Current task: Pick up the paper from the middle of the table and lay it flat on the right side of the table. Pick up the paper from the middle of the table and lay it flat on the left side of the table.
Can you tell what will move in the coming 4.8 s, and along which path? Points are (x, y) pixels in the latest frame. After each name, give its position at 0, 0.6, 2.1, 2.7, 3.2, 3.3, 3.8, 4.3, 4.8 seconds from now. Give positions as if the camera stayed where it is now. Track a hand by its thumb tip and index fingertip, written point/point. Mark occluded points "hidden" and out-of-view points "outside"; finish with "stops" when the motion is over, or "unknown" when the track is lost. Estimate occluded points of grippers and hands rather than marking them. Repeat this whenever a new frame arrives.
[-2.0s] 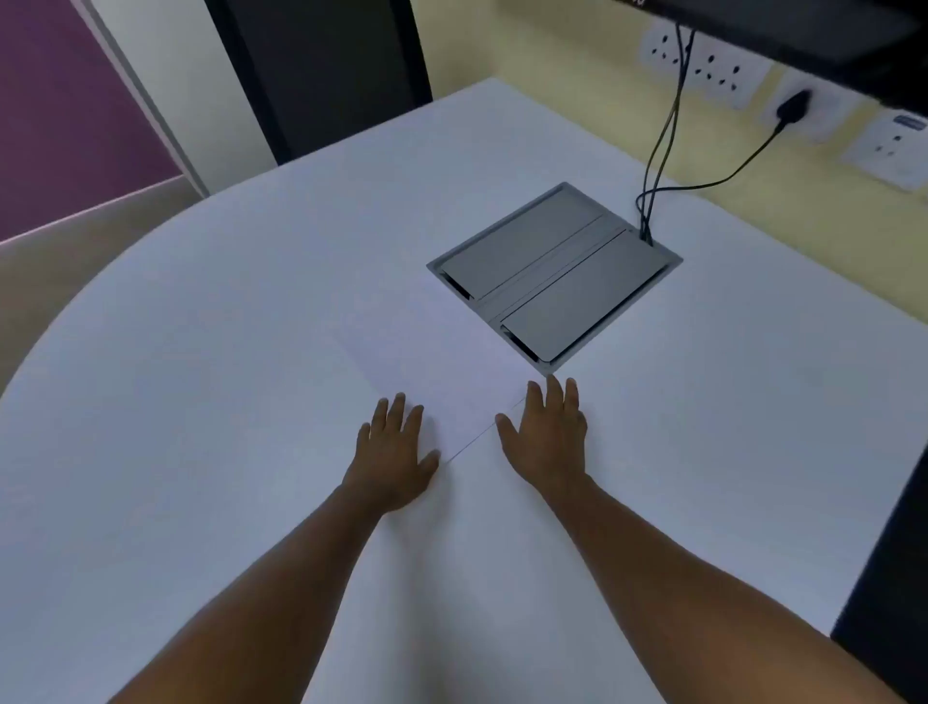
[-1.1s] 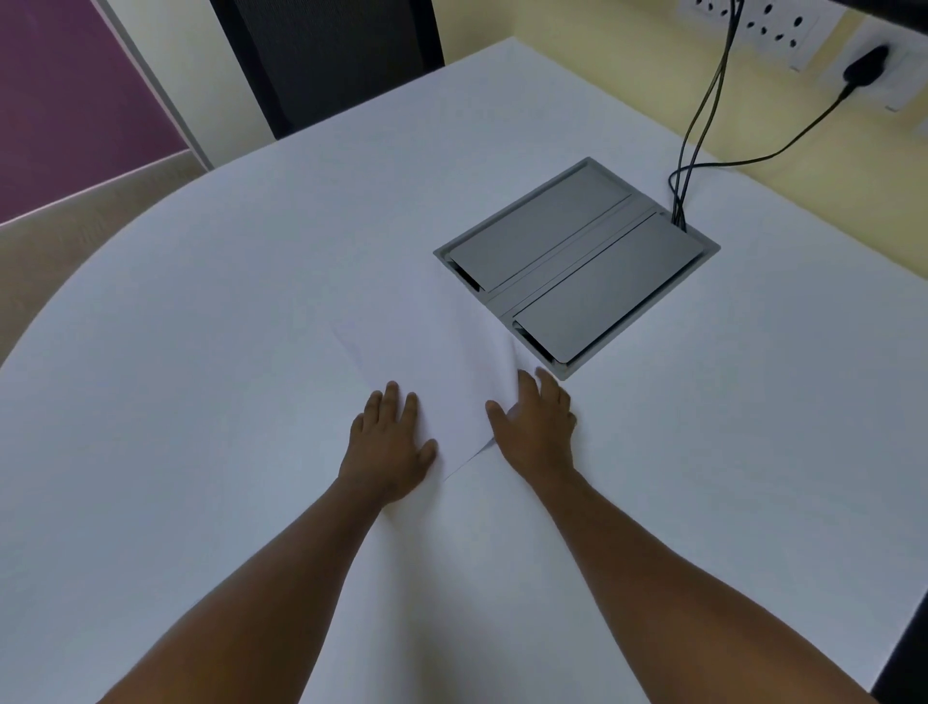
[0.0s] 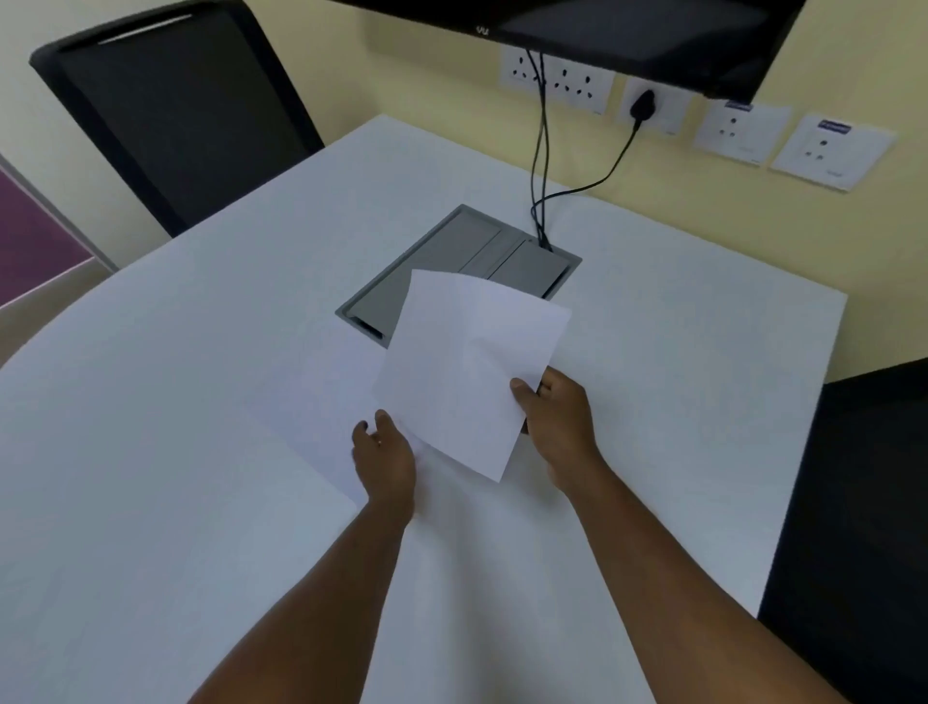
white paper sheet: (470, 366) (587, 399) (641, 427) (656, 433) stops
white paper sheet: (328, 406) (328, 406) (328, 406) (328, 406) (328, 406) (328, 406) (328, 406) (328, 406) (349, 408)
left hand: (379, 414)/(368, 420) (504, 406)/(502, 405) (562, 428)/(539, 422) (560, 426)/(531, 423) (475, 422)/(454, 425) (451, 418)/(429, 418) (361, 442)/(339, 434) (360, 471)/(308, 454) (357, 475)/(307, 460)
right hand: (514, 381)/(507, 384) (679, 424)/(673, 418) (736, 467)/(757, 473) (738, 473)/(750, 475) (635, 441)/(643, 436) (586, 429)/(594, 419) (445, 420)/(454, 399) (423, 432)/(456, 404) (393, 416)/(425, 398)

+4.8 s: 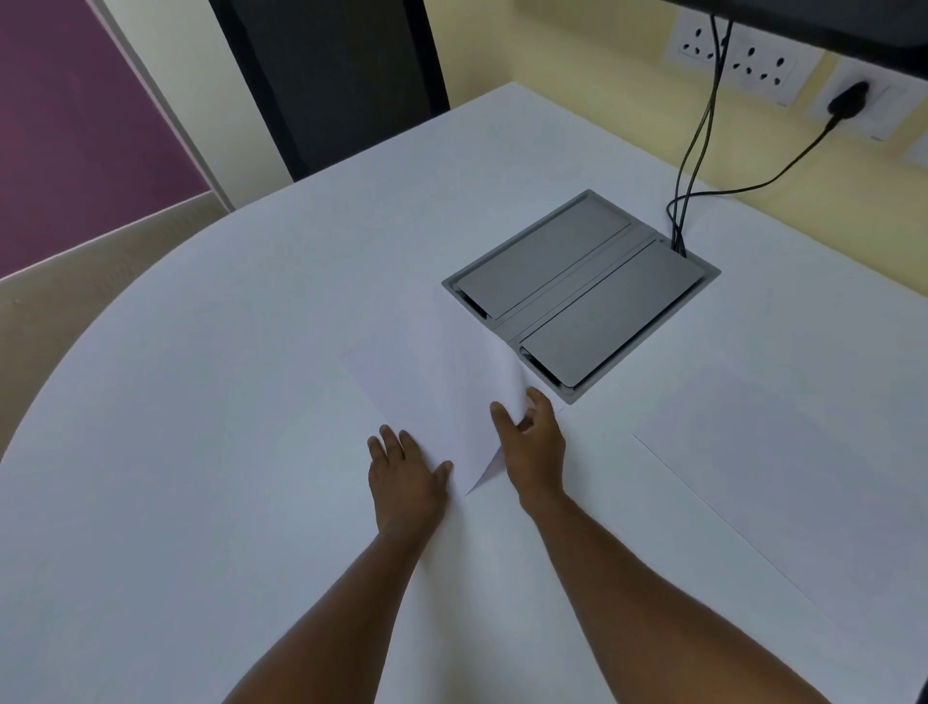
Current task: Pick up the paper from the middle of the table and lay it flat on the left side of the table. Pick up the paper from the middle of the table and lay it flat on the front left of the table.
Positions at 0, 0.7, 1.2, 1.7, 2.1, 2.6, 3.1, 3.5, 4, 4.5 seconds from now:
white paper sheet: (442, 385) (425, 383) (337, 382) (293, 438) (224, 492) (174, 551) (155, 568) (159, 570) (150, 582) (150, 582)
left hand: (444, 456)/(395, 429) (390, 455)/(366, 457) (326, 445)/(341, 427) (72, 514)/(168, 477) (72, 583)/(86, 571) (23, 675)/(34, 668) outside outside (52, 665)/(59, 661) (252, 505)/(250, 490)
right hand: (496, 405)/(528, 391) (481, 385)/(480, 378) (372, 343)/(368, 335) (355, 392)/(356, 408) (290, 426)/(303, 414) (255, 490)/(271, 474) (262, 485)/(271, 471) (277, 497)/(279, 481) (307, 468)/(313, 453) (389, 412)/(394, 396)

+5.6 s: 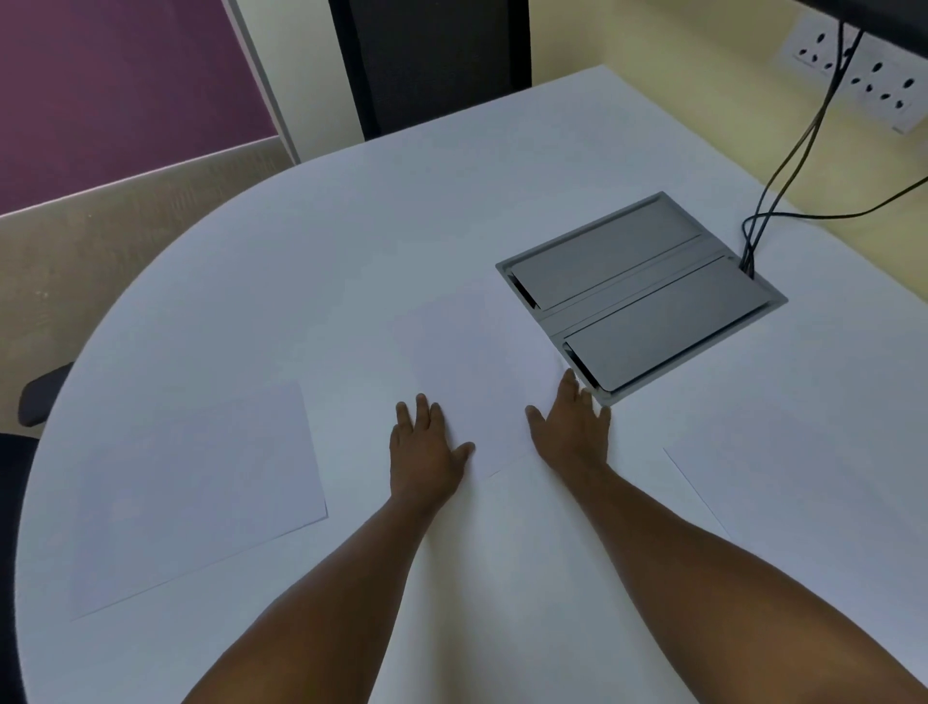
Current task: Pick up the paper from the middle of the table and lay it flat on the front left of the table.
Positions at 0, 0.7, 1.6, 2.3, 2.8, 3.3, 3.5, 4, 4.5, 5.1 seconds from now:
white paper sheet: (483, 377) (477, 390) (322, 401) outside hidden hidden hidden outside outside outside
left hand: (469, 440)/(431, 402) (445, 445)/(441, 457) (261, 465)/(262, 447) outside unknown
right hand: (534, 405)/(576, 371) (521, 409)/(522, 394) (401, 406)/(401, 373) outside outside outside unknown

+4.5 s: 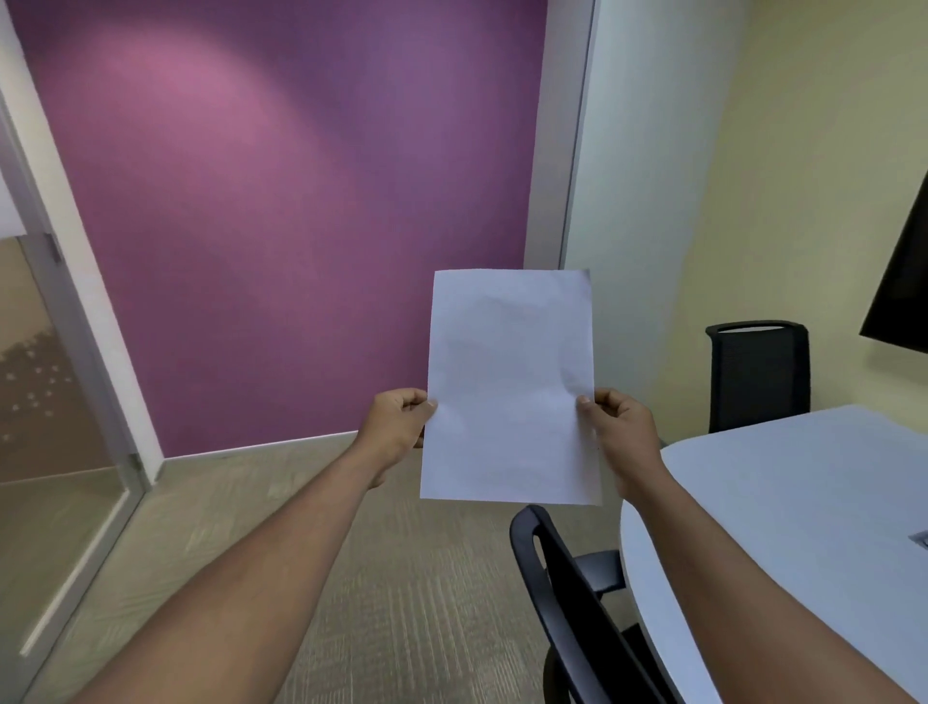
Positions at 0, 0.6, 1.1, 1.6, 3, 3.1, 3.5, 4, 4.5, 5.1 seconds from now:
white paper sheet: (512, 385) (501, 339) (514, 320) (541, 313) (721, 314) (728, 314) (759, 324) (812, 369) (817, 421) (812, 447)
left hand: (432, 401)/(442, 408) (441, 353)/(447, 359) (467, 328)/(472, 332) (502, 316)/(503, 323) (675, 322)/(672, 323) (683, 321)/(681, 321) (717, 324)/(715, 327) (772, 353)/(775, 355) (781, 397)/(782, 401) (777, 425)/(777, 428)
right hand: (582, 398)/(574, 398) (553, 353)/(547, 353) (555, 334)/(550, 334) (578, 317)/(574, 321) (735, 339)/(730, 338) (740, 339)/(733, 338) (780, 346)/(772, 348) (833, 398)/(821, 398) (839, 451)/(825, 447) (837, 474)/(824, 474)

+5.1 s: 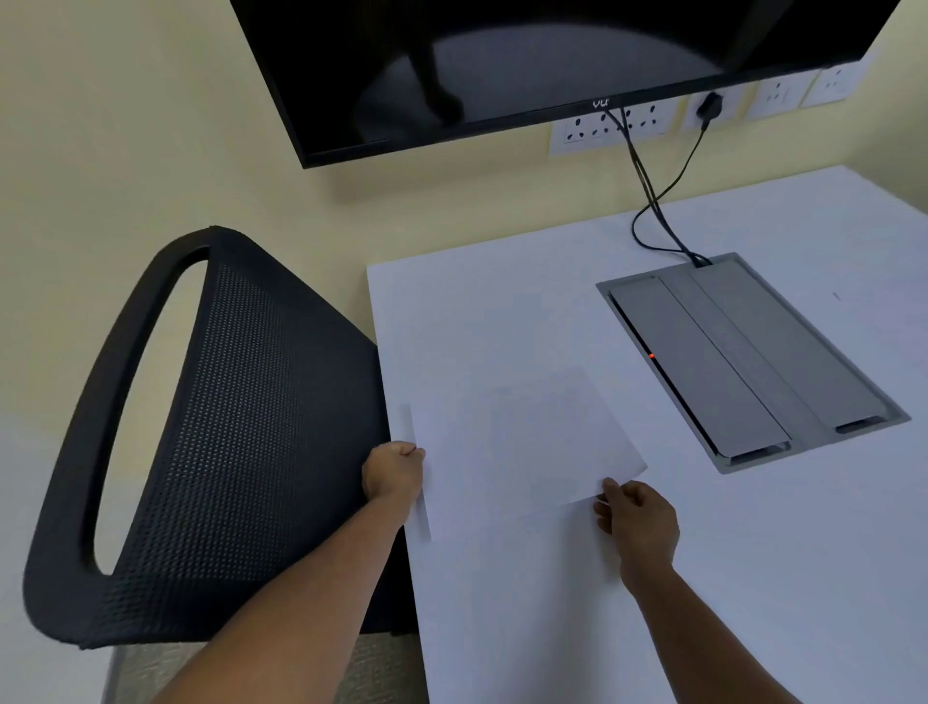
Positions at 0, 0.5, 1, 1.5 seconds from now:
right hand: (610, 482)/(604, 504) (608, 488)/(600, 516) (607, 493)/(602, 521) (613, 500)/(606, 525)

